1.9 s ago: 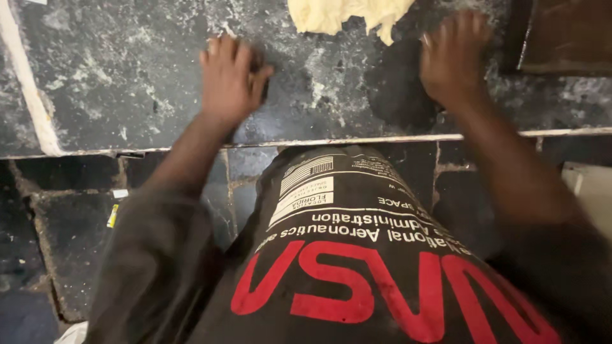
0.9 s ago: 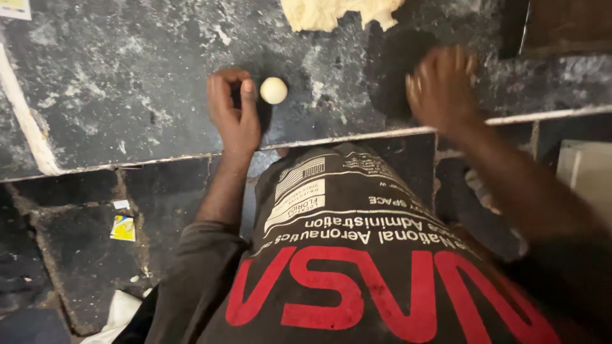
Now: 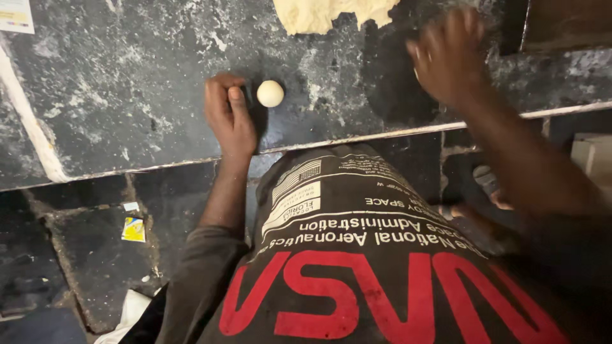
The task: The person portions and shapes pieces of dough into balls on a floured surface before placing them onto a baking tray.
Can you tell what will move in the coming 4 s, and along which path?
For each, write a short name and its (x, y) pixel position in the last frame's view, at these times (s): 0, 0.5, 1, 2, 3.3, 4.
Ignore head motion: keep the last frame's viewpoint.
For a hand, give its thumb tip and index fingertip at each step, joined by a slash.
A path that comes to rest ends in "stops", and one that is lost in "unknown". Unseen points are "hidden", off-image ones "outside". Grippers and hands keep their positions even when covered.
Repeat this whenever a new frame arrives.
small dough ball: (388, 33) (415, 37) (391, 47) (401, 76) hidden hidden
left hand: (233, 87)/(239, 87) (239, 86)/(245, 87) (248, 81)/(250, 88) (231, 68)/(238, 77) (308, 13)/(299, 3) (277, 63)/(260, 58)
right hand: (406, 54)/(417, 49) (392, 44)/(407, 39) (370, 62)/(389, 59) (382, 84)/(394, 69) (355, 93)/(376, 82) (419, 50)/(426, 48)

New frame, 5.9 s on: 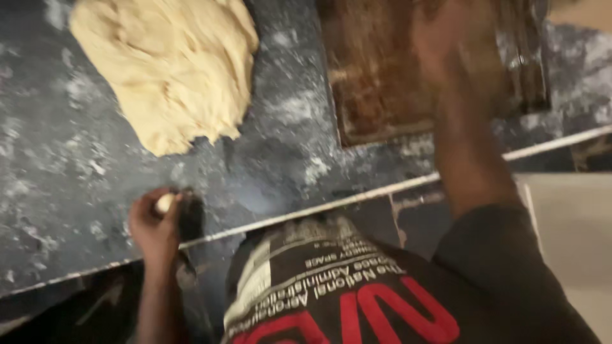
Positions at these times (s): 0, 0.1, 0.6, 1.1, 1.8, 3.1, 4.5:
small dough ball: (166, 203) (210, 184) hidden hidden hidden hidden hidden
left hand: (183, 194)/(171, 190) (229, 182)/(216, 173) (222, 156)/(215, 144) (147, 197)/(151, 198) (218, 171)/(212, 137) (143, 185)/(123, 169) (162, 170)/(134, 156)
right hand: (416, 20)/(423, 9) (357, 90)/(355, 75) unknown

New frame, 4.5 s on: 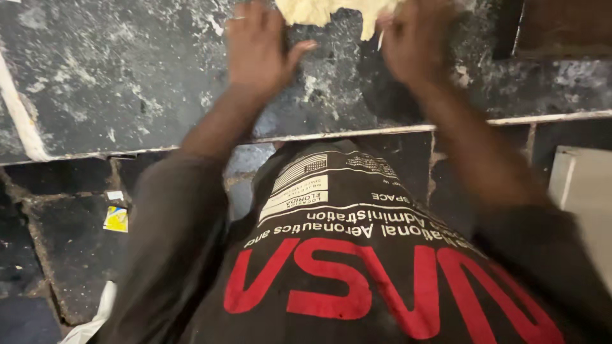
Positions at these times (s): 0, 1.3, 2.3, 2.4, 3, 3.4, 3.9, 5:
small dough ball: hidden (397, 110) hidden hidden (420, 110) (412, 113) (400, 117) (412, 77)
left hand: (311, 53)/(278, 30) (365, 115)/(341, 117) (305, 52)/(283, 42) (321, 85)/(311, 70) (285, 126)/(281, 111) (307, 117)/(301, 102) (290, 116)/(285, 102) (322, 62)/(309, 65)
right hand: (380, 41)/(396, 41) (381, 103)/(390, 99) (381, 44)/(398, 36) (360, 88)/(378, 81) (407, 115)/(416, 99) (375, 106)/(388, 97) (391, 102)/(399, 96) (395, 75)/(409, 68)

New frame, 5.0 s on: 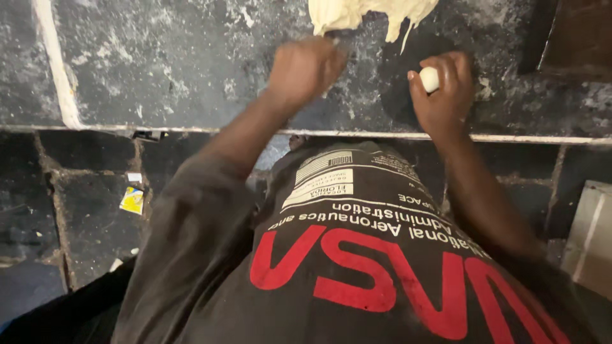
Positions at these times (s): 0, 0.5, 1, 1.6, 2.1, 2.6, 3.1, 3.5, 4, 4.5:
small dough ball: (429, 79) hidden hidden hidden hidden (432, 110) (431, 84) (413, 85) (416, 87) hidden
left hand: (342, 57)/(329, 59) (335, 43)/(314, 40) (336, 58)/(332, 39) (310, 123)/(320, 103) (312, 111)/(317, 101) (298, 108)/(303, 103) (267, 71)/(266, 57) (302, 92)/(295, 70) (347, 29)/(331, 20) (324, 42)/(306, 25)

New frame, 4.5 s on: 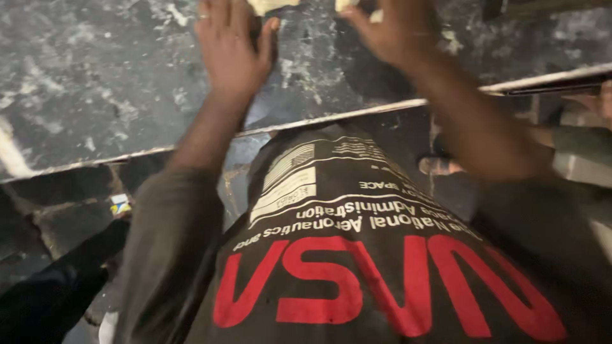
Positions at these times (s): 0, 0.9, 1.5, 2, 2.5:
small dough ball: hidden hidden (400, 50) outside hidden
small dough ball: hidden hidden (256, 72) (331, 74) (426, 45)
left hand: (269, 33)/(245, 17) (254, 62)/(239, 55) (267, 80)/(266, 63) (343, 74)/(340, 59) (439, 48)/(436, 26)

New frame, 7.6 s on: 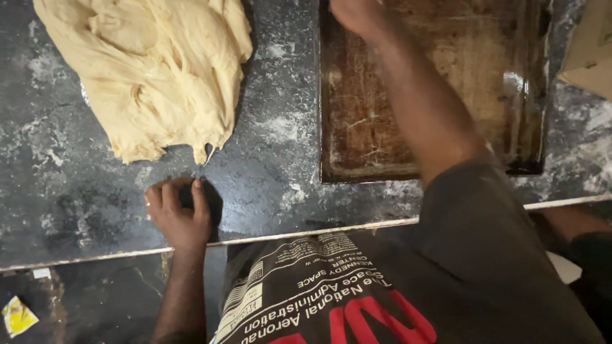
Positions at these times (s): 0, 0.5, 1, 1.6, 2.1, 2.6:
left hand: (198, 182)/(189, 182) (196, 189)/(189, 190) (107, 209)/(119, 208) outside (103, 225)/(72, 173) (111, 206)/(87, 186)

